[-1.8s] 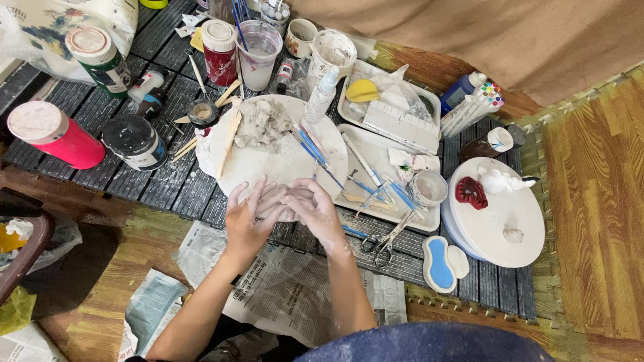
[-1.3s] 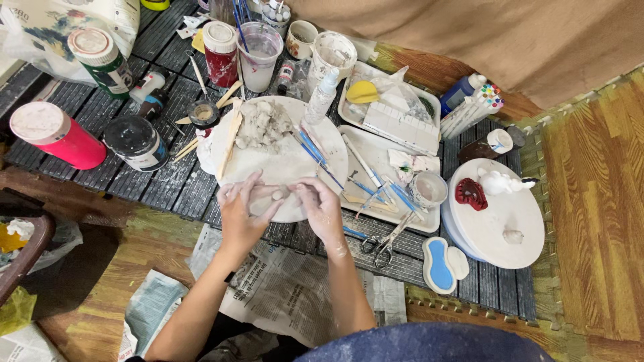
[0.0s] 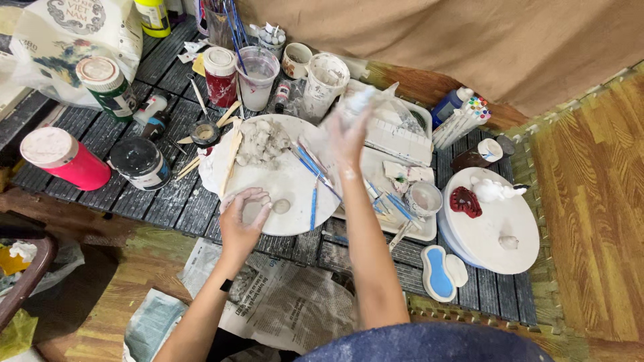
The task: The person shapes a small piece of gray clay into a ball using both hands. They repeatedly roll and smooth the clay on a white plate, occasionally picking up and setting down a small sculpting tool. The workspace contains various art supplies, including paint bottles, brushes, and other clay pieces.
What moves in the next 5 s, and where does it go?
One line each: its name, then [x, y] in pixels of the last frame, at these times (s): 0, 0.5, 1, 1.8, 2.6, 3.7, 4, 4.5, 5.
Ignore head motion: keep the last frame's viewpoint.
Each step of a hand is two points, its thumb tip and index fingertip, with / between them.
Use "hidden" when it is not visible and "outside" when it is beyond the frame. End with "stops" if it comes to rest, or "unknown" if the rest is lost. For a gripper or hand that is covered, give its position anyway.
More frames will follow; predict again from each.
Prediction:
small clear spray bottle: [353, 109] hidden hidden [305, 153] [307, 163] stops
left hand: [270, 207]/[259, 193] [263, 200]/[260, 191] [270, 204]/[264, 194] [289, 213]/[284, 203] [285, 215]/[280, 202] [287, 214]/[282, 202] [286, 217]/[283, 201] stops
right hand: [330, 113]/[358, 89] [303, 217]/[281, 192] [298, 214]/[278, 197] [294, 160]/[314, 132] [291, 212]/[291, 199] [292, 213]/[292, 201] [298, 214]/[291, 200] [295, 214]/[285, 202] [281, 206]/[291, 202]

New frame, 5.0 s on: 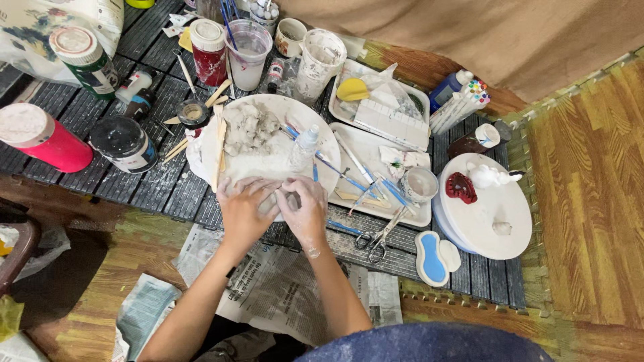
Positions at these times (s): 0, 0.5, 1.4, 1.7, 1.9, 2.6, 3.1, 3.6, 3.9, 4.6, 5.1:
small gray clay ball: [281, 195] [285, 191] [286, 189] [283, 195] [284, 205] [296, 224] [296, 226] [297, 234] [297, 231] [303, 226] [304, 232]
left hand: [280, 205]/[277, 185] [288, 205]/[288, 189] [286, 203]/[282, 175] [283, 207]/[281, 185] [284, 216]/[284, 190] [289, 228]/[292, 213] [287, 227]/[295, 214] [293, 244]/[300, 223] [290, 241]/[298, 221] [297, 237]/[302, 217] [305, 247]/[308, 224]
right hand: [278, 192]/[288, 188] [311, 199]/[302, 183] [282, 192]/[290, 180] [281, 203]/[292, 181] [284, 215]/[289, 193] [302, 235]/[304, 212] [308, 229]/[305, 215] [307, 234]/[307, 225] [309, 236]/[306, 225] [302, 235]/[304, 218] [306, 237]/[299, 222]

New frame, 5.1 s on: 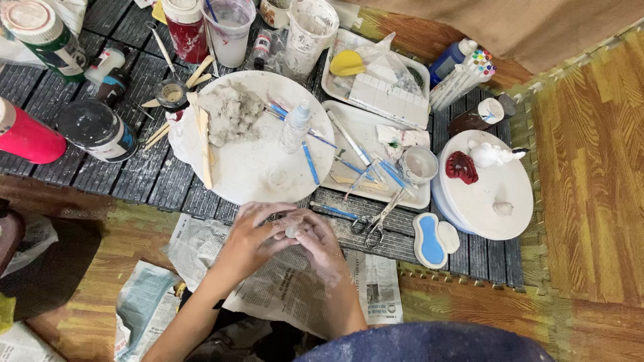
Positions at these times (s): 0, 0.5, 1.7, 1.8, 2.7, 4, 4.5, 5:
left hand: [295, 245]/[297, 222] [300, 246]/[302, 222] [296, 251]/[299, 220] [297, 248]/[299, 217] [296, 241]/[292, 208] [288, 251]/[292, 225] [292, 241]/[280, 204] [299, 244]/[298, 210]
right hand: [297, 232]/[289, 216] [301, 231]/[293, 219] [304, 235]/[293, 218] [301, 232]/[295, 215] [298, 235]/[296, 220] [304, 234]/[302, 228] [312, 225]/[303, 221] [306, 229]/[299, 217]

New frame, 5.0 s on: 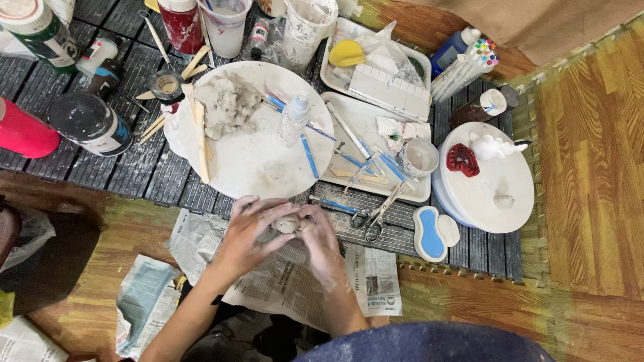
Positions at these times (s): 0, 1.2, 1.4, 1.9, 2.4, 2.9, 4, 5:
small gray clay ball: [287, 223] [288, 240] [288, 240] [287, 237] [289, 228] [291, 233] [284, 217] [280, 214]
left hand: [296, 241]/[295, 207] [284, 260]/[304, 221] [283, 257]/[305, 222] [284, 254]/[303, 216] [294, 249]/[294, 206] [292, 249]/[295, 224] [289, 233]/[284, 205] [282, 229]/[277, 206]
right hand: [303, 226]/[296, 213] [291, 246]/[290, 227] [288, 245]/[285, 232] [289, 243]/[285, 228] [303, 227]/[293, 210] [300, 227]/[287, 211] [293, 229]/[294, 212] [285, 226]/[288, 205]

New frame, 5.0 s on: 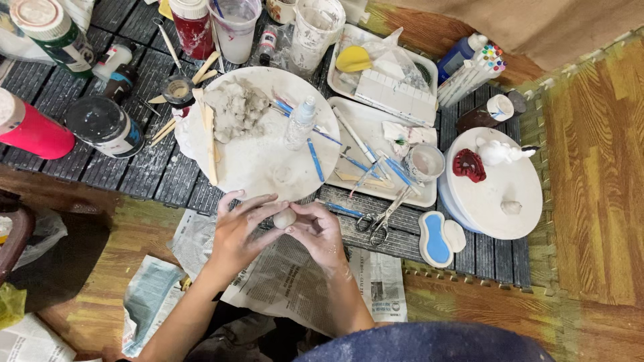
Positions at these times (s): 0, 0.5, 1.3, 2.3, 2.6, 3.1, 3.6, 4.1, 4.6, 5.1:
small gray clay ball: [284, 217] [287, 221] [282, 221] [286, 225] [287, 233] [289, 234] [290, 236] [290, 231] stops
left hand: [285, 232]/[280, 209] [287, 238]/[283, 215] [283, 238]/[284, 208] [288, 249]/[290, 205] [291, 252]/[295, 215] [290, 253]/[297, 217] [291, 251]/[302, 221] [294, 252]/[293, 217] [288, 243]/[292, 219] [287, 243]/[291, 218]
right hand: [289, 229]/[292, 208] [290, 231]/[290, 212] [298, 230]/[294, 216] [296, 235]/[297, 215] [298, 232]/[297, 228] [301, 229]/[300, 229] [300, 226]/[307, 233] [295, 232]/[292, 220] [291, 239]/[290, 218] [288, 238]/[289, 213]

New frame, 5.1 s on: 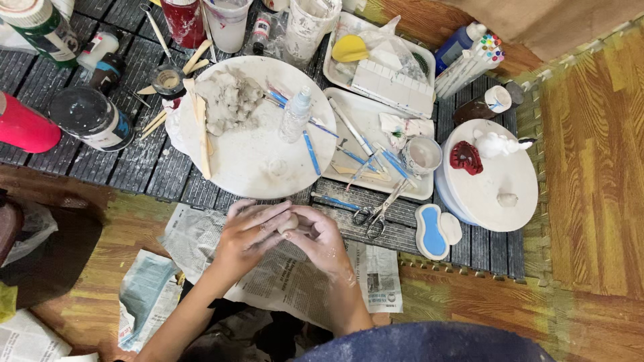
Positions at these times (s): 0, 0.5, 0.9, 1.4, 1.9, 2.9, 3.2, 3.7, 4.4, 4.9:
small gray clay ball: [288, 223] [284, 225] [274, 219] [277, 222] [282, 224] [286, 231] stops
left hand: [285, 239]/[289, 214] [291, 247]/[286, 208] [284, 231]/[280, 206] [294, 239]/[290, 208] [288, 241]/[278, 200] [299, 247]/[289, 209] [292, 246]/[294, 222] [289, 245]/[293, 223] [292, 248]/[297, 224] [291, 244]/[295, 214]
right hand: [286, 234]/[287, 209] [291, 231]/[290, 215] [295, 213]/[288, 195] [290, 216]/[274, 207] [290, 225]/[286, 211] [298, 225]/[275, 226] [293, 229]/[277, 227] [291, 237]/[277, 226] [297, 231]/[280, 227] [291, 235]/[277, 228]

